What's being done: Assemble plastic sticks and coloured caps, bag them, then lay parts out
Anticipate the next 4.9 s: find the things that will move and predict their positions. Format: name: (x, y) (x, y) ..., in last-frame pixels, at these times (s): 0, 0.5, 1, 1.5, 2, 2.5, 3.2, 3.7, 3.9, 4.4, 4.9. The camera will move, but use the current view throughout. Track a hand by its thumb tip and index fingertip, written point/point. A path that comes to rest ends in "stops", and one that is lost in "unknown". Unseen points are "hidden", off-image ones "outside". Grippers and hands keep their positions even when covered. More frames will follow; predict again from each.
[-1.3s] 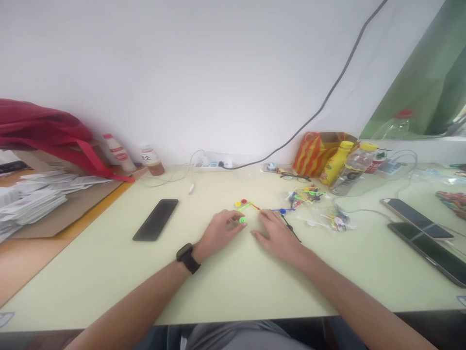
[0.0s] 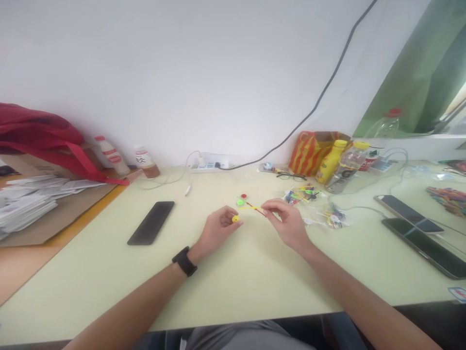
yellow cap with plastic stick: (236, 219) (246, 223) (247, 225) (249, 225) (246, 226) (247, 230) (248, 224) (247, 221) (250, 224) stops
left hand: (243, 222)/(238, 219) (250, 227)/(251, 222) (248, 222)/(251, 223) (248, 224)/(252, 223) (247, 232)/(250, 224) (246, 234)/(249, 230) (248, 226)/(246, 221) (247, 225)/(245, 219) (249, 227)/(247, 222) stops
right hand: (265, 211)/(261, 211) (257, 219)/(255, 218) (258, 221)/(255, 221) (257, 221)/(255, 222) (255, 223)/(255, 224) (254, 225)/(255, 224) (262, 214)/(255, 206) (259, 220)/(267, 232) (254, 227)/(257, 219) (258, 222)/(253, 212) (253, 227)/(257, 221)

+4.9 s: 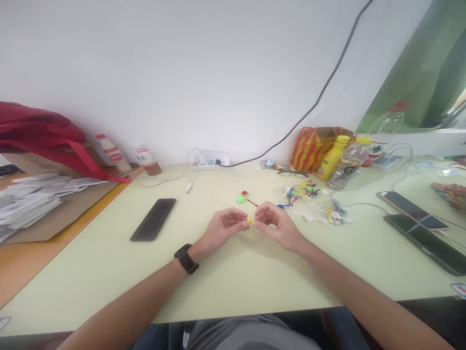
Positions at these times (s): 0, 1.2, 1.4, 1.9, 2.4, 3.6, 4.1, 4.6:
right hand: (253, 224)/(257, 218) (252, 227)/(257, 227) (252, 226)/(254, 226) (256, 224)/(258, 233) (254, 223)/(257, 221) (255, 224)/(262, 231) (253, 227)/(248, 215) (255, 221)/(267, 232)

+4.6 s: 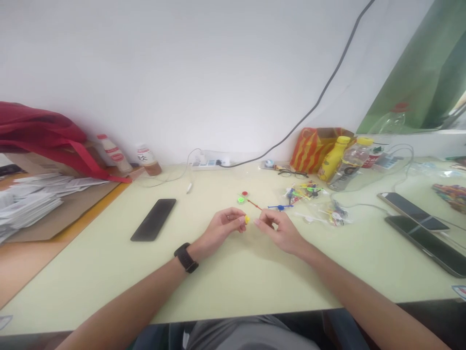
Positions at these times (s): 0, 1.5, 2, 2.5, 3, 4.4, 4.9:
right hand: (255, 222)/(267, 232) (255, 229)/(251, 218) (257, 225)/(258, 224) (256, 228)/(251, 203) (255, 229)/(250, 213) (260, 217)/(260, 222) (261, 211)/(263, 227)

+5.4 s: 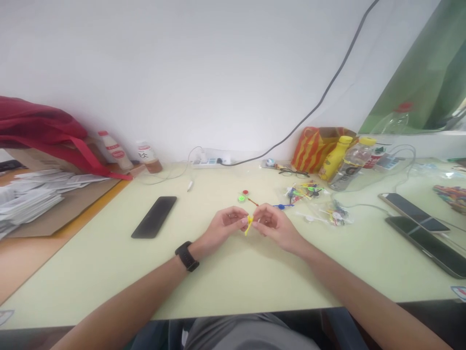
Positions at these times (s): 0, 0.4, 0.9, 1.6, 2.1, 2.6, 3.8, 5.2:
yellow cap with plastic stick: (250, 220) (250, 220) (250, 220) (248, 219) (249, 219) (250, 221) (259, 227) hidden
green cap with plastic stick: (242, 198) (242, 198) (242, 198) (242, 198) (242, 198) (242, 198) (242, 198) (239, 219)
black cap with plastic stick: (288, 223) (288, 223) (288, 223) (288, 223) (288, 223) (288, 223) (288, 223) (296, 217)
left hand: (249, 221)/(249, 219) (248, 221)/(249, 218) (249, 222)/(250, 219) (248, 221)/(248, 218) (248, 222)/(249, 219) (249, 222)/(249, 220) (234, 216)/(235, 217) (242, 221)/(244, 218)
right hand: (252, 224)/(255, 220) (257, 220)/(256, 205) (252, 224)/(258, 222) (258, 213)/(269, 233) (255, 220)/(255, 210) (253, 221)/(260, 223) (262, 233)/(255, 229) (255, 211)/(252, 212)

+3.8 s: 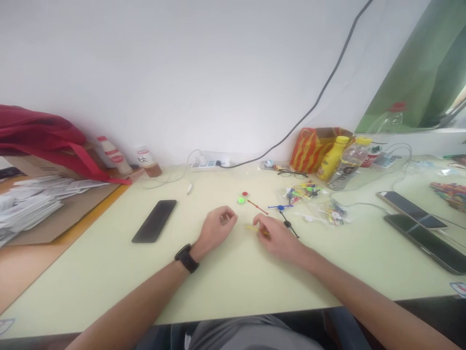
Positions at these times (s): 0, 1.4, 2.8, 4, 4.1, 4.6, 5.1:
yellow cap with plastic stick: (259, 228) hidden hidden (295, 224) stops
green cap with plastic stick: (242, 200) (240, 221) (246, 220) (248, 220) stops
black cap with plastic stick: (288, 225) (295, 217) stops
left hand: (234, 218)/(235, 219) (242, 223)/(244, 220) (248, 221)/(250, 219) (247, 222)/(246, 216) (247, 222)/(246, 217) (250, 227)/(247, 222) (249, 226)/(248, 220)
right hand: (262, 234)/(255, 230) (255, 212)/(252, 214) (260, 220)/(254, 224) (260, 218)/(255, 202) (261, 216)/(257, 213) (253, 228)/(259, 222) (260, 219)/(258, 203)

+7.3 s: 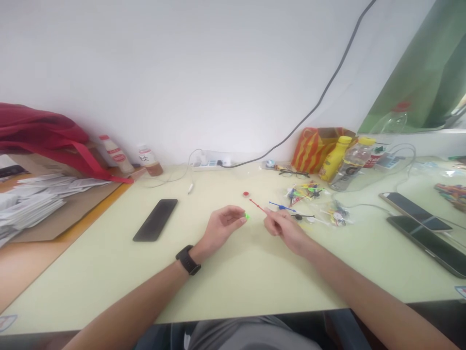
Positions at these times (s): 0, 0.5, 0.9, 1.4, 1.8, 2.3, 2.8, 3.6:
right hand: (265, 208)/(275, 234) (254, 224)/(256, 219) (263, 216)/(264, 234) (254, 226)/(257, 222) (260, 213)/(260, 199) (259, 215)/(261, 221) (259, 218)/(256, 210) (258, 221)/(257, 205)

